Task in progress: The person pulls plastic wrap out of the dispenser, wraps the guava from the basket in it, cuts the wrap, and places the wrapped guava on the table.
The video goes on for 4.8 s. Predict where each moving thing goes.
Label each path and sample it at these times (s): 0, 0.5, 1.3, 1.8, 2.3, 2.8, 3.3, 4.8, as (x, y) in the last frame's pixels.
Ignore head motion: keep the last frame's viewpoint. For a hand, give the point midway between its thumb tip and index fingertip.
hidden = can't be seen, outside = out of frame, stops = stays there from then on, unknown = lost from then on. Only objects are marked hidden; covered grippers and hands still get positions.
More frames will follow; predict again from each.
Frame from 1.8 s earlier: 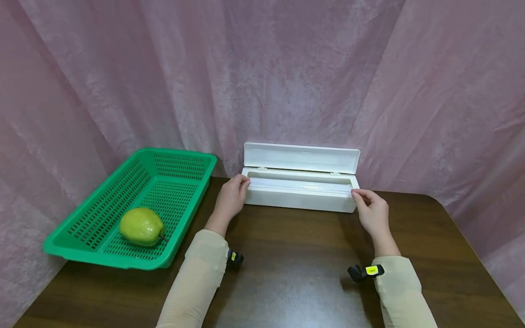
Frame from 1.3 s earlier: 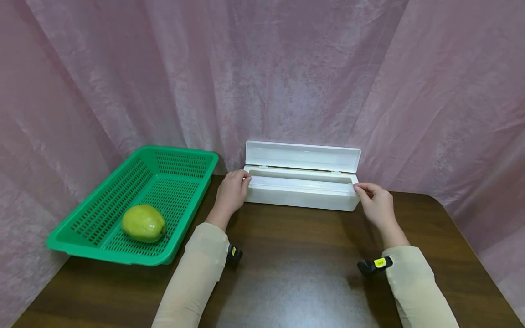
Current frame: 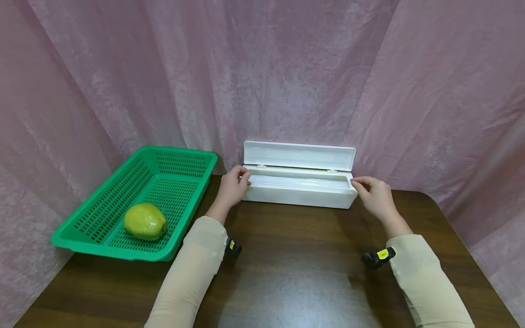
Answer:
left hand: (248, 174) (249, 176) (249, 170) (248, 168) (247, 168) (247, 166) (246, 167) (239, 166)
right hand: (349, 181) (349, 180) (350, 174) (351, 173) (353, 171) (356, 172) (358, 170) (365, 171)

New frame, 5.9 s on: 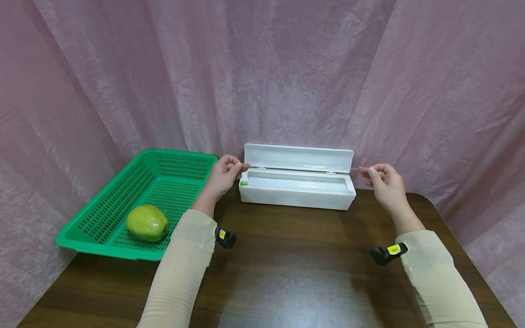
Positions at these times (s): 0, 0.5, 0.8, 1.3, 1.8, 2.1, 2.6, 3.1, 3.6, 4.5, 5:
right hand: (364, 170) (363, 170) (362, 170) (362, 168) (364, 165) (364, 164) (365, 160) (365, 158) (366, 158) (360, 163) (355, 172)

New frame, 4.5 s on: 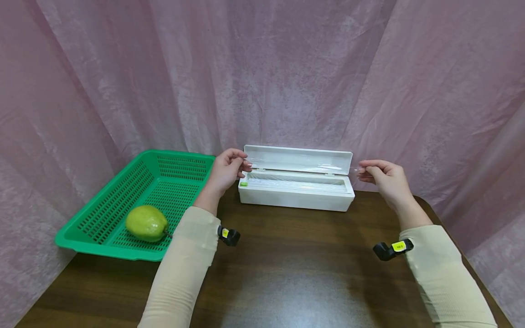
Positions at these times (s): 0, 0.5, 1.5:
right hand: (358, 165) (353, 173) (351, 178)

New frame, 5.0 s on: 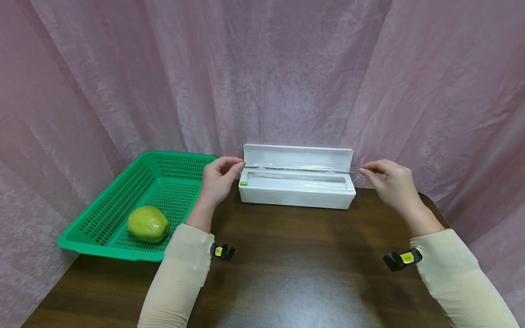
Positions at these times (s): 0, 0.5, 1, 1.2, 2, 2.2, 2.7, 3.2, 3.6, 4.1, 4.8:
right hand: (358, 170) (361, 172) (363, 171) (363, 171) (364, 170) (365, 169) (366, 166) (369, 165) (372, 165) (376, 166) (377, 164)

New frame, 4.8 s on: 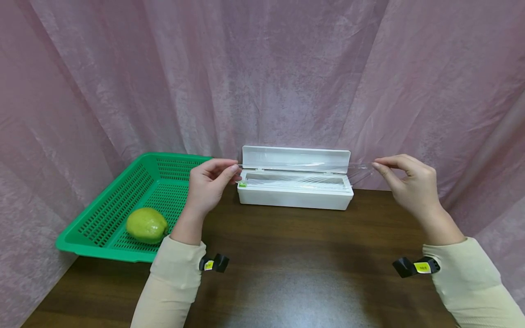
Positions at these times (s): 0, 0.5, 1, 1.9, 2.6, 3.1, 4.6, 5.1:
clear plastic wrap: (301, 175) (301, 174) (302, 174) (300, 192) (298, 204) (296, 214) (293, 232) (290, 235)
left hand: (236, 166) (235, 166) (234, 165) (233, 182) (234, 198) (239, 211) (239, 244) (238, 227)
right hand: (373, 164) (374, 163) (376, 164) (374, 194) (361, 214) (355, 225) (340, 254) (340, 254)

